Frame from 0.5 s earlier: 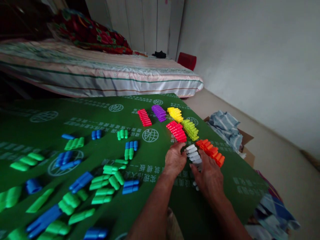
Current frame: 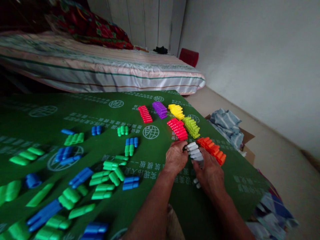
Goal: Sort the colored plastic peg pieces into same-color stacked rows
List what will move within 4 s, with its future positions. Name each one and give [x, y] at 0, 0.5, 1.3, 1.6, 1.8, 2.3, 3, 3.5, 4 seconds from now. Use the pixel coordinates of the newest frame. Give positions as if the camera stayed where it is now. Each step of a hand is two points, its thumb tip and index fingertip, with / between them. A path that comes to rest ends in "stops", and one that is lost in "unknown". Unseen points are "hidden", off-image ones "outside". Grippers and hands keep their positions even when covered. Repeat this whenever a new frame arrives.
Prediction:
small white peg piece: [197, 183] [197, 183] [197, 183] [201, 180] [201, 179] [202, 178] [206, 165] stops
left hand: [184, 152]/[189, 146] [185, 152]/[189, 146] [185, 152]/[190, 147] [185, 151]/[190, 147] [185, 151]/[190, 146] [185, 151]/[190, 147] [186, 151]/[191, 146] [191, 149]/[192, 144] [192, 149]/[194, 148]
right hand: [197, 160]/[199, 150] [197, 160]/[199, 149] [205, 185]/[208, 172] [202, 186]/[203, 174] [204, 185]/[202, 175] [205, 185]/[203, 176] [205, 170]/[207, 158] stops

